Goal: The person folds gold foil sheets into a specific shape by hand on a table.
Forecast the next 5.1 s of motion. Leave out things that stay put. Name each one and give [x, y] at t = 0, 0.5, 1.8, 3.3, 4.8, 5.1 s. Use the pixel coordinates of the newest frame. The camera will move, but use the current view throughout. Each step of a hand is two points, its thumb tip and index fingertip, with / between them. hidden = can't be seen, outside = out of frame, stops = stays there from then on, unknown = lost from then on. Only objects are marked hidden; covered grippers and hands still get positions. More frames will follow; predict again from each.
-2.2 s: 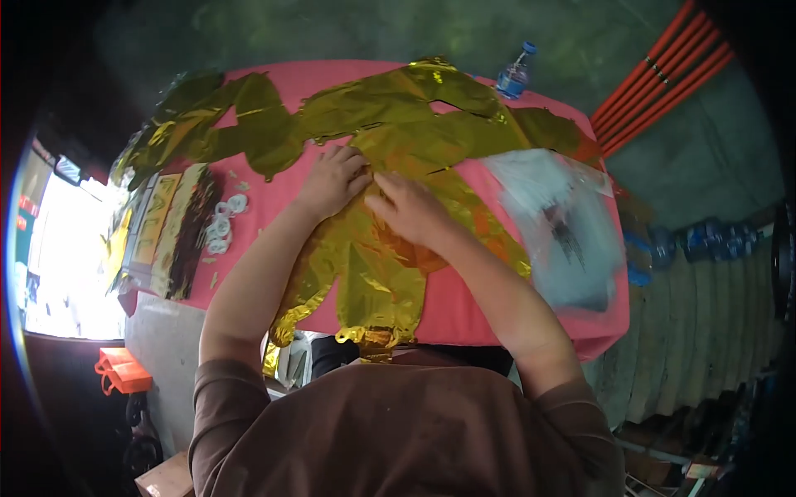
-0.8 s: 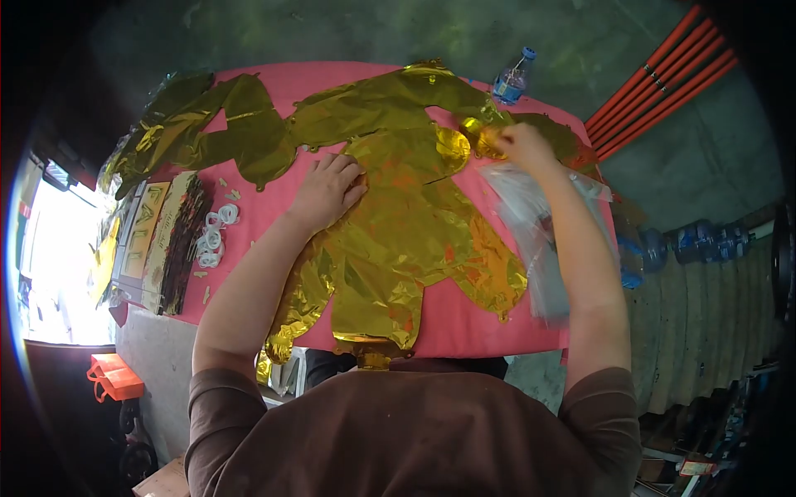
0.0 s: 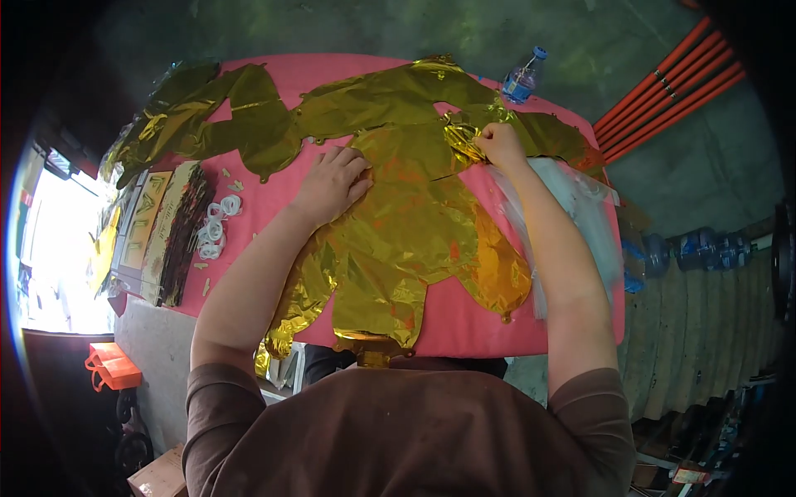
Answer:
gold foil balloon sheet: [535, 134] [536, 132] [530, 133] [526, 135] [542, 120] [603, 122]
right hand: [474, 141]/[480, 140] [478, 134]/[485, 134] [464, 130]/[480, 140] [463, 138]/[471, 125] [551, 96]/[554, 93] [657, 107]/[657, 98]

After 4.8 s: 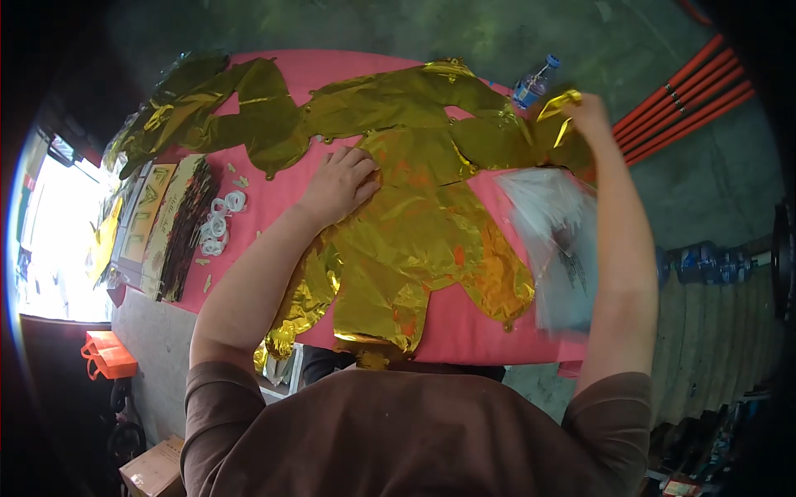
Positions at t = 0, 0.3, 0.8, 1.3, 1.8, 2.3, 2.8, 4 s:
gold foil balloon sheet: [553, 130] [612, 135] [699, 121] [677, 47] [394, 186] [404, 235] [388, 270] [383, 256]
left hand: [373, 187]/[373, 168] [373, 186]/[374, 167] [374, 187]/[374, 168] [375, 187]/[373, 170] [373, 188]/[372, 169] [366, 188]/[372, 166] [360, 184]/[367, 164] [356, 177]/[361, 164]
right hand: [563, 106]/[565, 102] [667, 122]/[667, 114] unknown

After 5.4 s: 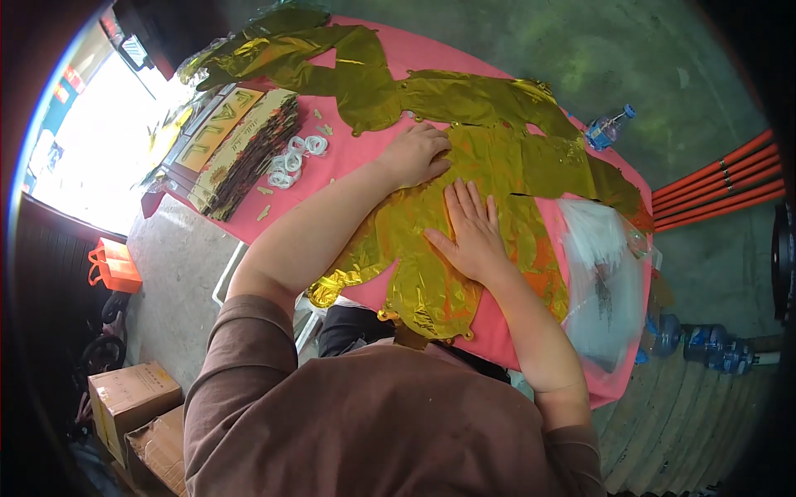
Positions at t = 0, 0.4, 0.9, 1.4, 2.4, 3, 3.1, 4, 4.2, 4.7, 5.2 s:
stack of gold foil balloon sheets: [417, 226] [417, 226] [417, 226] [417, 226] [466, 236] [458, 239] [455, 241] [455, 232] [453, 235] stops
left hand: [445, 165]/[446, 149] [445, 164]/[442, 150] [444, 165]/[443, 152] [475, 168]/[478, 160] [501, 172]/[508, 158] [502, 173]/[507, 160] [500, 172]/[505, 160] [487, 167]/[493, 150] [491, 162]/[501, 144] [480, 163]/[480, 151] [486, 158]/[504, 137]

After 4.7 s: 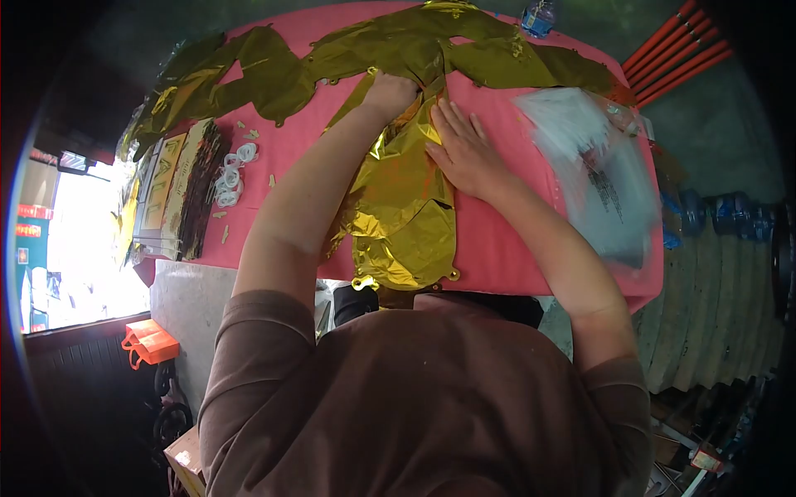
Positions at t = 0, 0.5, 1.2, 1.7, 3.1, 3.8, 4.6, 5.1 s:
stack of gold foil balloon sheets: [405, 184] [403, 183] [398, 175] [398, 178] [387, 178] [412, 194] [409, 186] [411, 187]
left hand: [415, 95]/[412, 84] [418, 87]/[426, 59] [430, 74]/[433, 65] [443, 85]/[440, 68] [330, 169]/[309, 151] [394, 217]/[382, 169] [398, 205]/[400, 153] [403, 212]/[401, 159]
right hand: [429, 144]/[437, 106] [418, 159]/[432, 114] stops

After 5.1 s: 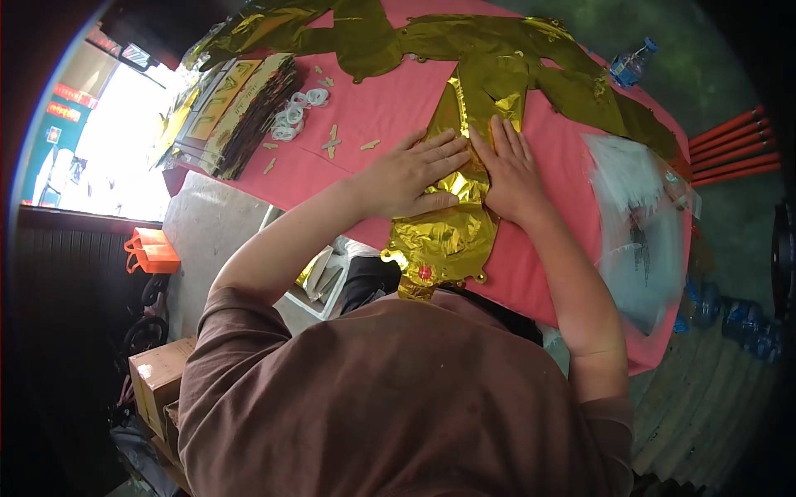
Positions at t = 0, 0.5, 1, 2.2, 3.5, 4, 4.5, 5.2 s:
right hand: [485, 176]/[473, 123] [485, 159]/[483, 120] [467, 163]/[475, 123] [478, 164]/[469, 128] [464, 174]/[471, 128] unknown

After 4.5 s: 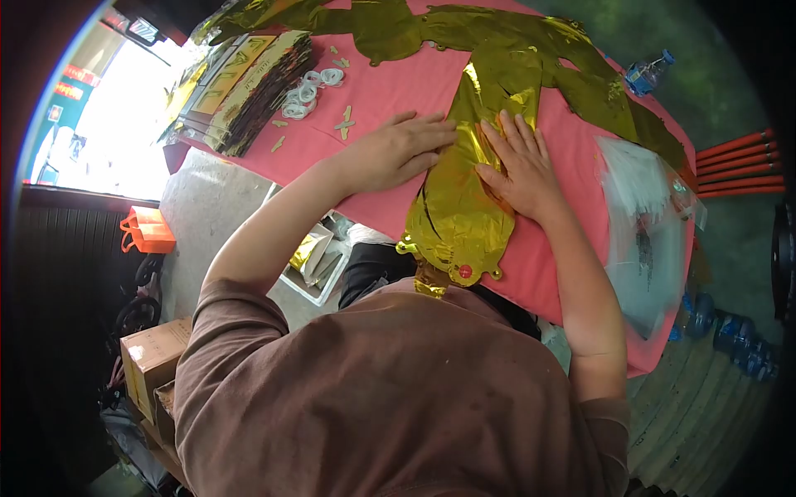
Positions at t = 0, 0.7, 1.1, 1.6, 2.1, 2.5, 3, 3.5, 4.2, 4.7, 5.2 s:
stack of gold foil balloon sheets: [470, 176] [471, 175] [472, 176] [465, 192] [466, 195] [478, 190] stops
left hand: [437, 162]/[457, 133] [433, 176]/[455, 140] [416, 182]/[445, 139] [393, 236]/[426, 187] [424, 192]/[445, 182] [422, 190]/[443, 182] [422, 190]/[442, 184] [423, 194]/[441, 184] [427, 190]/[442, 183] [433, 191]/[448, 179] [434, 190]/[455, 178]
right hand: [480, 166]/[487, 122] [486, 165]/[484, 122] [486, 164]/[486, 121] [476, 191]/[479, 143] [475, 198]/[480, 151] [532, 196]/[525, 163] [474, 106]/[463, 88] [505, 103]/[488, 83] [521, 171]/[525, 137] [495, 181]/[500, 135] [489, 188]/[496, 137]

